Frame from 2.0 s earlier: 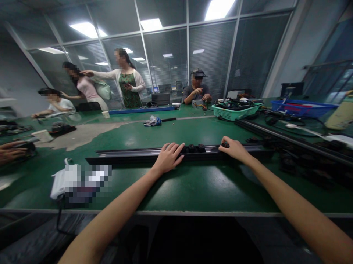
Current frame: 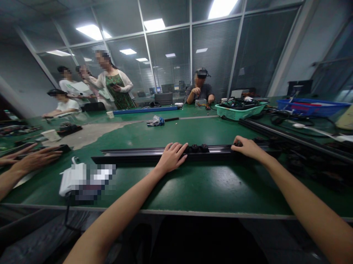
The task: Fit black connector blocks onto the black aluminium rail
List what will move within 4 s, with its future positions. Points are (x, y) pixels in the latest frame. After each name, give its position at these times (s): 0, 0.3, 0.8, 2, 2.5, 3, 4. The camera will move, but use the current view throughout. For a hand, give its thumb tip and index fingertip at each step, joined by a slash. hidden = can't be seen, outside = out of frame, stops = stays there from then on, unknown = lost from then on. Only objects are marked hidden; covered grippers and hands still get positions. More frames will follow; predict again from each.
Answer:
black connector block: (238, 144) (239, 144) (242, 144) (253, 143) (255, 143) (259, 142) (265, 144)
right hand: (230, 147)/(234, 146) (232, 147)/(236, 146) (235, 147)/(239, 146) (245, 146)/(252, 145) (247, 146)/(254, 145) (251, 144)/(257, 144) (255, 146)/(263, 146)

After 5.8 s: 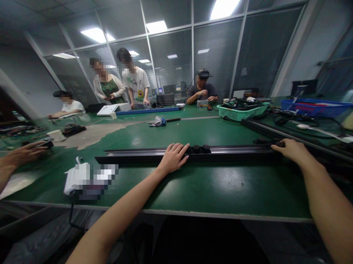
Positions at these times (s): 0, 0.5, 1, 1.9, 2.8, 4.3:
black connector block: (206, 149) (206, 149) (206, 149) (206, 149) (210, 148) (215, 148)

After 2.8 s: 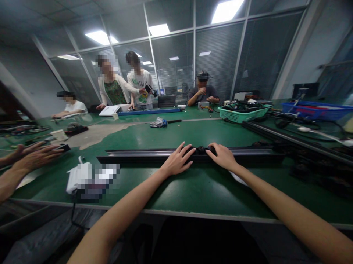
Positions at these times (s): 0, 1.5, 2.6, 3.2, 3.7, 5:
black connector block: (211, 150) (215, 150) (217, 150) (219, 149) (221, 149) (225, 148)
right hand: (207, 150)/(209, 148) (211, 150)/(211, 148) (213, 149)/(214, 149) (214, 148)/(216, 149) (217, 148)/(219, 150) (220, 148)/(222, 149)

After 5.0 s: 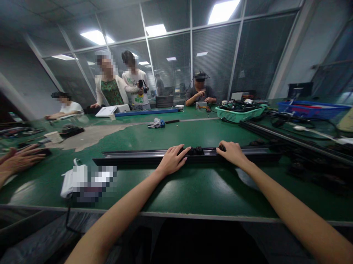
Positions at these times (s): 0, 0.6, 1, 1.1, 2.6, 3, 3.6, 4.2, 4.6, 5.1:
black connector block: (222, 148) (224, 148) (225, 149) (224, 148) (227, 148) (227, 148) (228, 148) (231, 147) stops
right hand: (217, 148)/(220, 149) (219, 148)/(221, 149) (219, 149)/(222, 149) (219, 148)/(222, 149) (222, 148)/(225, 148) (222, 149)/(224, 148) (222, 149)/(225, 149) (225, 149)/(228, 149) stops

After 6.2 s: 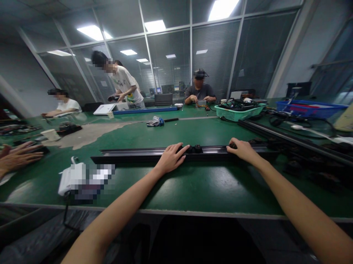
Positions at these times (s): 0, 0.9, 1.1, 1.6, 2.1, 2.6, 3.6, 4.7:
black connector block: (233, 146) (237, 146) (236, 146) (237, 146) (240, 146) stops
right hand: (227, 147)/(230, 147) (230, 147)/(233, 147) (230, 147)/(233, 147) (232, 147)/(235, 147) (234, 147)/(237, 147) (236, 147)/(239, 147) (236, 147)/(240, 145) (235, 147)/(242, 146)

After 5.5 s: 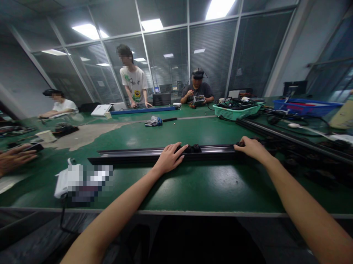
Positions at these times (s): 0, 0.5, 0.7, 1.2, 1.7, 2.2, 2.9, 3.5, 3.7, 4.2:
black connector block: (240, 144) (243, 145) (243, 145) (243, 145) (244, 145) (244, 145) (247, 144) (249, 144) stops
right hand: (234, 146)/(240, 145) (237, 146)/(243, 145) (237, 146)/(242, 145) (237, 146)/(243, 146) (237, 146)/(244, 146) (238, 146)/(243, 146) (240, 145)/(246, 146) (242, 145)/(248, 146) stops

